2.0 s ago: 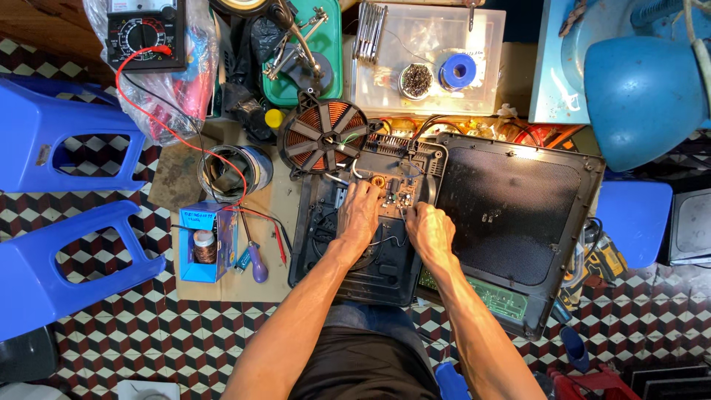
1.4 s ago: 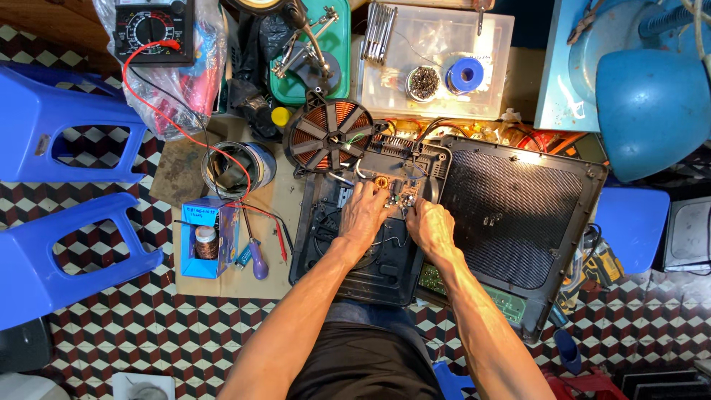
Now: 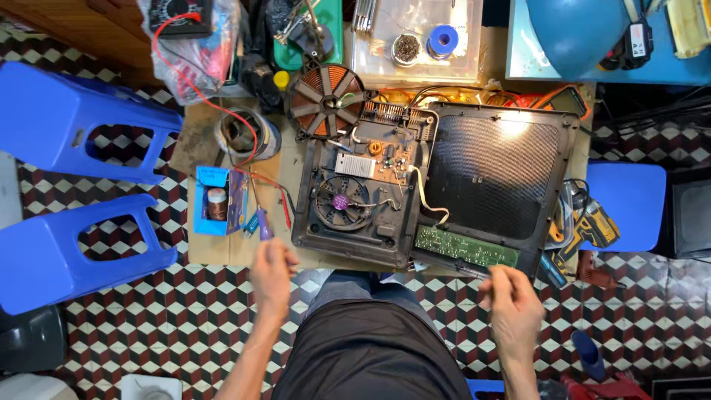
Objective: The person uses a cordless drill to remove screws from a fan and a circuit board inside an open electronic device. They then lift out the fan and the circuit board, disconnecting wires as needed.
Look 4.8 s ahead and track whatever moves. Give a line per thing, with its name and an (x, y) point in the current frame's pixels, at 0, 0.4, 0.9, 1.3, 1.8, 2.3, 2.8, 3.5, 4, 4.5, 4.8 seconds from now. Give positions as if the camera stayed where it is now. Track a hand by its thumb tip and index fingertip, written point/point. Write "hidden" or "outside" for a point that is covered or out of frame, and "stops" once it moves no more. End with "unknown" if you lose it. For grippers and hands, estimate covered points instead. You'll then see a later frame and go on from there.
left hand: (275, 242)/(286, 253) (335, 287)/(340, 280) (321, 246)/(330, 236) (316, 201)/(320, 211) (340, 195)/(351, 181) (349, 171)/(354, 166) (356, 182)/(360, 175) (403, 218)/(411, 217) (472, 285)/(484, 281) (538, 341)/(550, 335) (540, 335)/(533, 337)
right hand: (497, 274)/(490, 273) (425, 303)/(419, 309) (399, 296)/(398, 288) (391, 237)/(394, 232) (411, 158)/(415, 148) (400, 180)/(405, 181) (406, 188)/(410, 189) (408, 249)/(419, 244) (471, 300)/(477, 293) (535, 344)/(535, 338) (550, 349)/(548, 342)

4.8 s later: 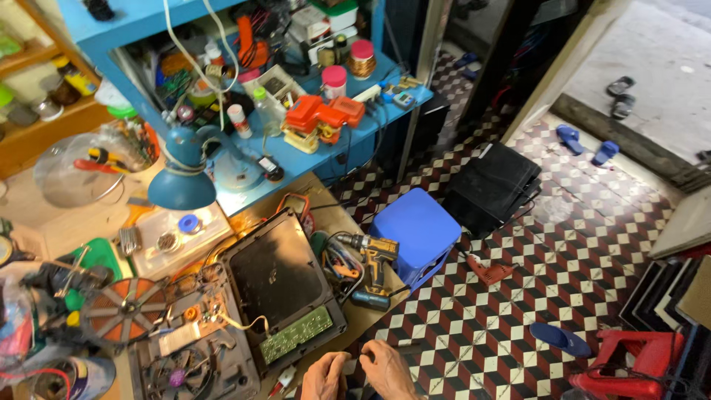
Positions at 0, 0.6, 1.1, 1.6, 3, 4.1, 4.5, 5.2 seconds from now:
black power cord with plug: hidden (371, 111) (371, 111) (375, 107) (407, 168) (329, 208) (415, 249) (361, 280)
left hand: (342, 352)/(348, 358) (337, 295)/(345, 291) (351, 140)/(351, 133) (377, 69)/(374, 67) (386, 63)/(371, 54) (283, 216)/(290, 209) (275, 269)/(283, 268) (238, 395)/(251, 399)
right hand: (363, 357)/(367, 353) (385, 299)/(388, 298) (393, 129)/(394, 131) (383, 90)/(386, 87) (408, 125)/(409, 133) (395, 205)/(394, 214) (386, 251)/(392, 263) (332, 299)/(344, 298)

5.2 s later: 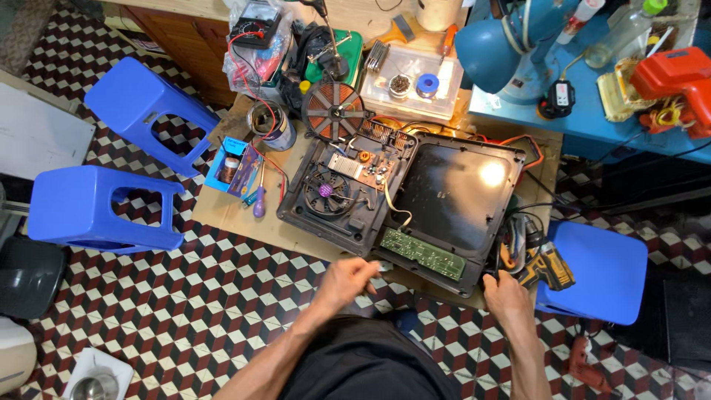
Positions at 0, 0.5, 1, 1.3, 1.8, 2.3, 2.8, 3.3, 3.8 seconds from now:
black power cord with plug: (498, 264) (531, 270) (540, 268) stops
left hand: (376, 265)/(378, 274) (301, 185)/(309, 181) (301, 156)/(309, 156) (314, 147)/(318, 149) (325, 143)/(328, 141) (333, 149)/(331, 148) (352, 159)/(332, 145) stops
right hand: (491, 273)/(497, 280) (451, 243)/(478, 237) (355, 174)/(366, 177) (365, 169)/(371, 176) (361, 165)/(367, 183) (374, 166)/(379, 177) (372, 170)/(385, 167) stops

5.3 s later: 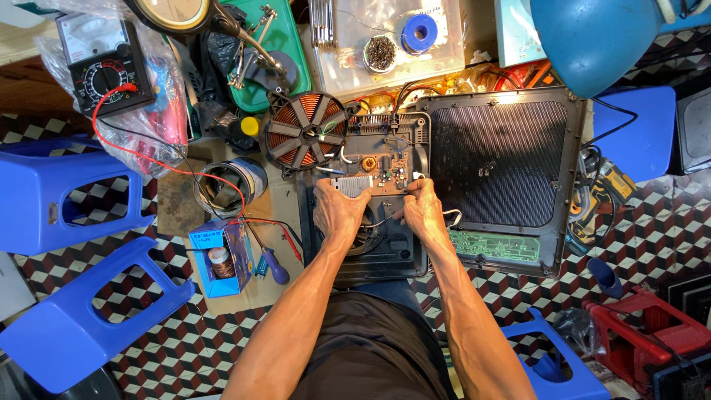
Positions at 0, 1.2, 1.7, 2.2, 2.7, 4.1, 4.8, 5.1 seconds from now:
circuit board with heat sink: (372, 176) (369, 185) (366, 182) (363, 172) (367, 176) (370, 187) stops
left hand: (369, 192)/(330, 184) (335, 189)/(337, 197) (329, 183)/(333, 195) (315, 170)/(326, 186) (319, 175)/(326, 187) (326, 201)/(330, 198) stops
right hand: (410, 197)/(411, 187) (408, 199)/(406, 189) (410, 183)/(407, 177) (407, 167)/(404, 159) (410, 173)/(407, 164) (413, 203)/(415, 186) (410, 205)/(407, 191) (412, 193)/(404, 191)

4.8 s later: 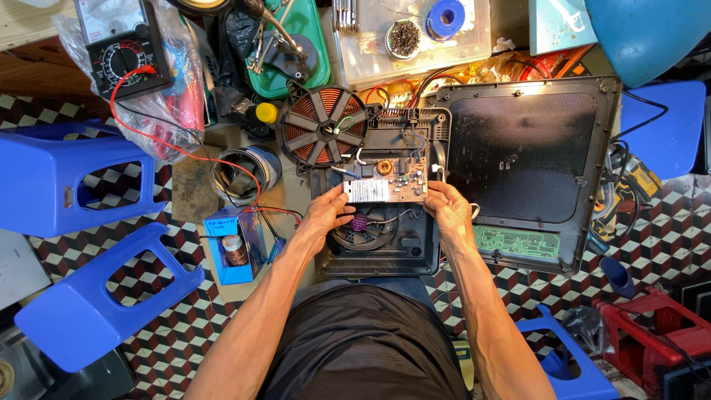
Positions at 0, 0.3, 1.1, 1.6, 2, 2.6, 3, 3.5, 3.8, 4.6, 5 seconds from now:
circuit board with heat sink: (384, 180) (385, 181) (386, 179) (386, 180) (388, 179) (409, 172) (414, 169) (394, 157) (382, 141) (393, 132) (395, 129)
left hand: (344, 194)/(345, 185) (345, 193)/(347, 185) (345, 196)/(347, 186) (346, 196)/(347, 188) (346, 192)/(335, 179) (413, 192)/(423, 162) (413, 181)/(429, 159) (406, 145)/(415, 130) (397, 119)/(399, 107) (408, 111)/(412, 90) (406, 104)/(410, 83)
right hand: (428, 198)/(425, 183) (431, 185)/(422, 183) (433, 183)/(421, 180) (433, 185)/(425, 183) (432, 183)/(426, 181) (438, 185)/(425, 175) (443, 184)/(427, 169) (433, 162)/(419, 145) (428, 145)/(417, 129) (426, 126)/(424, 127) (425, 122)/(423, 126)

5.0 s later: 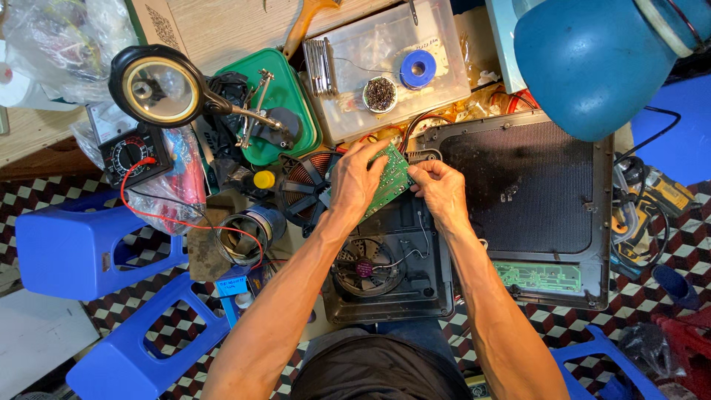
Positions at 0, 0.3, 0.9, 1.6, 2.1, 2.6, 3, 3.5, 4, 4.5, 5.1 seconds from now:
circuit board with heat sink: (381, 181) (384, 187) (387, 195) (387, 195) (389, 196) (389, 196) (388, 193) (374, 199) (375, 216) (377, 201) (377, 201)
left hand: (386, 159)/(387, 140) (391, 163)/(393, 143) (393, 176)/(390, 151) (397, 180)/(386, 154) (394, 173)/(385, 155) (395, 172)/(385, 154) (390, 180)/(379, 156) (361, 240)/(368, 231) (391, 269)/(403, 237) (434, 269)/(442, 270) (470, 266)/(462, 249)
right hand: (411, 169)/(411, 172) (415, 175)/(416, 178) (415, 179)/(416, 185) (414, 178)/(415, 183) (413, 179)/(414, 182) (413, 181)/(413, 182) (415, 184)/(414, 182) (481, 262)/(469, 262) (560, 291)/(540, 282) (591, 197)/(569, 205) (652, 122)/(630, 122)

